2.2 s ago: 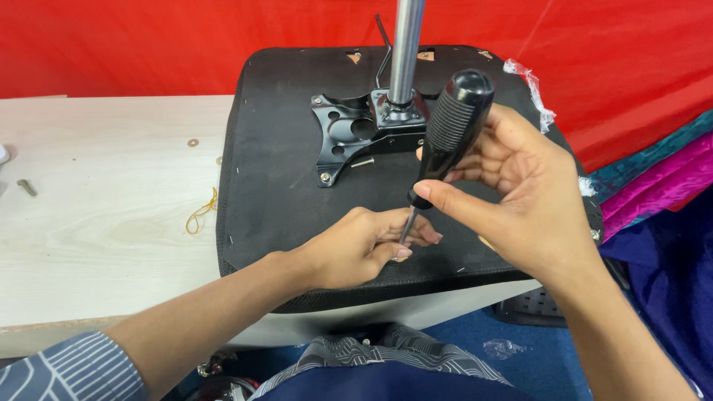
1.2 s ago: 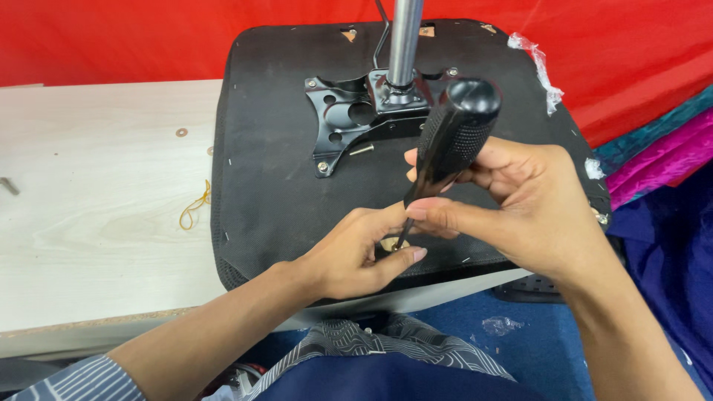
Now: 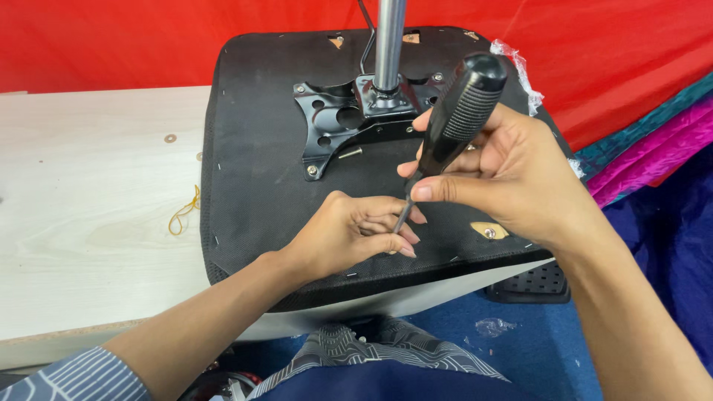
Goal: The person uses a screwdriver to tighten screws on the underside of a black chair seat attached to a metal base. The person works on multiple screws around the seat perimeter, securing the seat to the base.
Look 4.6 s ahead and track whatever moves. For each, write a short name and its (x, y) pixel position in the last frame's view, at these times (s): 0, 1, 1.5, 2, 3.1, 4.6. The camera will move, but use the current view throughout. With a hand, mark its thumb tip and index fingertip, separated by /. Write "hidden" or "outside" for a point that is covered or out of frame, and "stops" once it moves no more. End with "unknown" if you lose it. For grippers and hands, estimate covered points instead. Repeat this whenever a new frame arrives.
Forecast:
black-handled screwdriver: (449, 134) (475, 133) (422, 120) (351, 158) (393, 137) (444, 118)
left hand: (406, 245)/(418, 222) (406, 228)/(416, 225) (397, 243)/(409, 232) (399, 249)/(413, 246) (400, 243)/(403, 236) (398, 239)/(424, 214)
right hand: (424, 189)/(421, 128) (437, 196)/(419, 135) (414, 177)/(401, 100) (369, 217)/(356, 161) (383, 210)/(381, 161) (422, 171)/(415, 115)

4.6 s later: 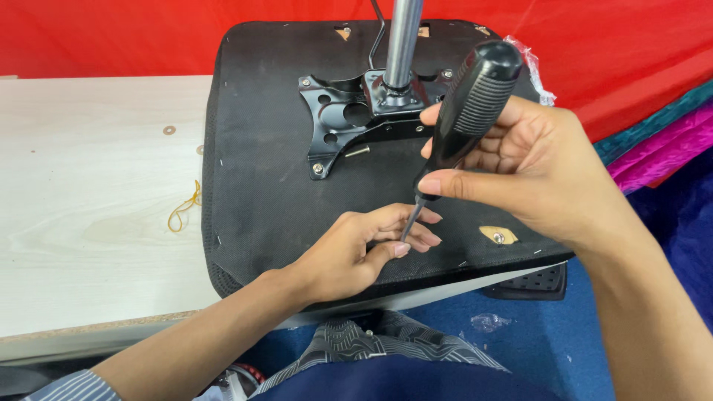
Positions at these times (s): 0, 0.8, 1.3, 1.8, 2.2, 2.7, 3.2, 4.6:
black-handled screwdriver: (459, 128) (465, 136) (471, 132) (467, 126) (466, 140) (461, 134) (445, 150) (624, 105)
left hand: (404, 248)/(432, 222) (419, 244)/(435, 228) (412, 245)/(436, 224) (407, 246)/(434, 216) (412, 248)/(432, 211) (422, 246)/(436, 232) (414, 255)/(430, 237) (430, 203)/(445, 191)
right hand: (435, 181)/(429, 123) (426, 190)/(415, 127) (439, 188)/(429, 131) (439, 187)/(424, 121) (436, 195)/(436, 124) (423, 207)/(417, 149) (423, 219)/(409, 171) (685, 88)/(626, 82)

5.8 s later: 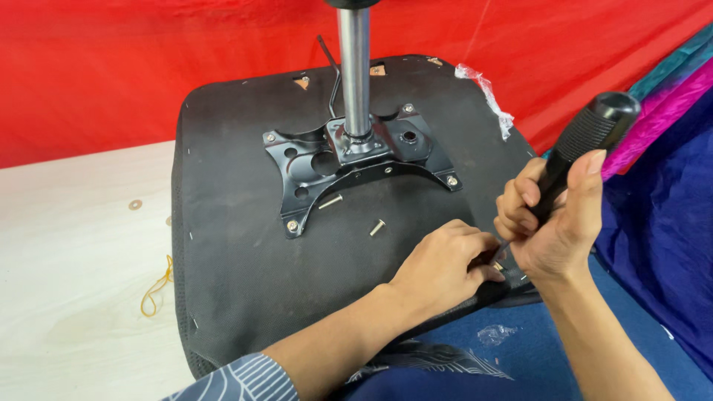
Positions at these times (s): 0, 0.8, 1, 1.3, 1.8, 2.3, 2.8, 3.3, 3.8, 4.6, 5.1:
black-handled screwdriver: (563, 167) (578, 176) (575, 173) (607, 179) (582, 174) (563, 171) (551, 164) (574, 163) (593, 165) (524, 173) (567, 163)
short silver screw: (497, 266) hidden hidden hidden hidden hidden hidden (503, 262) (506, 266) (505, 266) (552, 268)
left hand: (501, 276)/(491, 260) (498, 267)/(506, 252) (501, 259)/(509, 252) (499, 262)/(525, 238) (489, 259)/(525, 240) (503, 262)/(521, 247) (500, 256)/(508, 241) (500, 246)/(517, 239) (506, 252)/(513, 247) (485, 250)/(501, 250) (499, 259)/(510, 237)
right hand: (616, 157)/(540, 203) (525, 196)/(547, 225) (515, 178)/(546, 201) (565, 140)/(590, 187) (546, 190)/(566, 178) (550, 206)/(553, 188) (503, 127)/(528, 151) (552, 188)/(565, 192) (559, 138)/(567, 153) (522, 203)/(532, 196) (513, 152)/(542, 156)

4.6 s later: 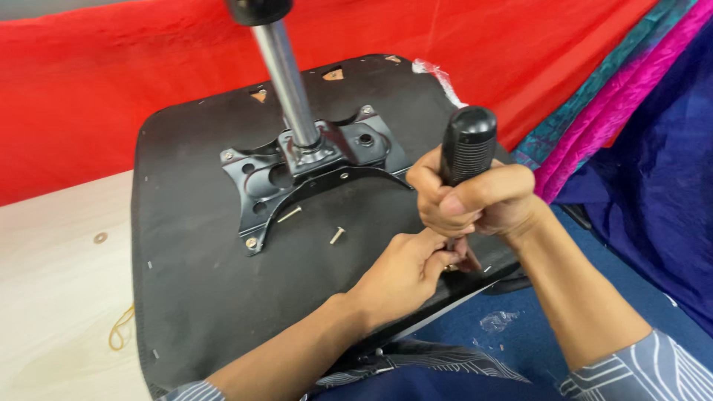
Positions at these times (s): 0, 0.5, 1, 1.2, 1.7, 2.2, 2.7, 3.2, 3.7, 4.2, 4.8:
black-handled screwdriver: (463, 173) (499, 160) (485, 168) (491, 163) (481, 158) (472, 152) (494, 152) (492, 150) (471, 155) (482, 163) (483, 150)
short silver screw: (451, 267) (473, 266) (473, 265) (473, 265) (469, 267) (468, 269) (456, 268) (455, 265) hidden hidden (457, 261)
left hand: (449, 249)/(464, 246) (462, 256)/(471, 233) (464, 258)/(470, 256) (466, 254)/(467, 250) (465, 253)/(468, 244) (460, 252)/(457, 239) (457, 250)/(467, 238) (453, 254)/(470, 238) (456, 250)/(475, 228) (466, 254)/(470, 247) (455, 250)/(470, 228)
right hand: (462, 203)/(476, 193) (445, 154)/(473, 155) (453, 206)/(473, 198) (453, 176)/(461, 176) (440, 167)/(470, 178) (455, 183)/(462, 119) (473, 199)/(462, 158) (476, 201)/(459, 151) (465, 211)/(449, 164) (456, 223)/(446, 178) (470, 204)/(450, 169)

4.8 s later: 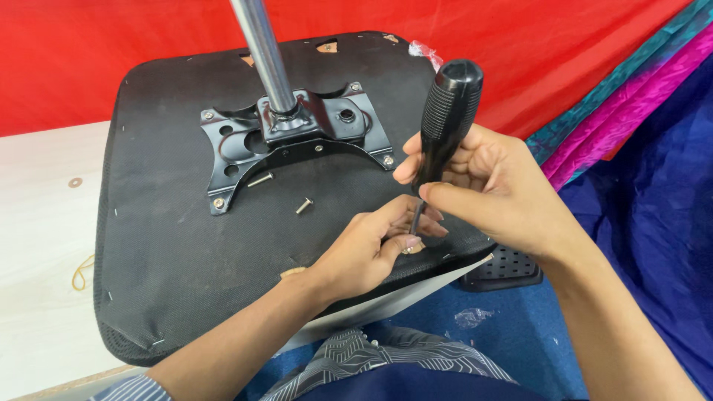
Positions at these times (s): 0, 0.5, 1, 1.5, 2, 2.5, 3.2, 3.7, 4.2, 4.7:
black-handled screwdriver: (441, 136) (431, 157) (427, 149) (446, 139) (452, 138) (430, 141) (453, 138) (477, 141) (475, 133) (455, 137)
right hand: (422, 190)/(408, 153) (423, 205)/(409, 161) (414, 208)/(401, 167) (415, 196)/(409, 151) (421, 191)/(416, 146) (402, 187)/(395, 147) (429, 192)/(418, 164) (434, 199)/(426, 161) (447, 195)/(436, 124) (427, 194)/(416, 172)

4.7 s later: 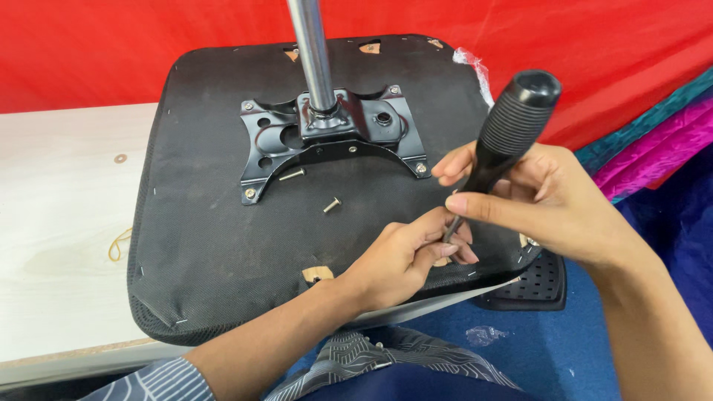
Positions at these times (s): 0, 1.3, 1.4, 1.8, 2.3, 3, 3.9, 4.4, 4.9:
black-handled screwdriver: (498, 150) (470, 144) (464, 138) (457, 137) (485, 135) (508, 130) (505, 153) (504, 142) (468, 145)
left hand: (448, 243)/(466, 234) (451, 240)/(471, 228) (451, 233)/(467, 235) (451, 237)/(469, 223) (453, 249)/(474, 217) (446, 246)/(472, 214) (450, 256)/(463, 252) (443, 255)/(466, 242) (435, 256)/(462, 241)
right hand: (462, 207)/(452, 182) (472, 184)/(457, 146) (464, 189)/(449, 147) (448, 189)/(441, 155) (467, 190)/(459, 150) (486, 171)/(477, 106) (472, 198)/(459, 151) (475, 190)/(464, 137) (455, 193)/(449, 151)

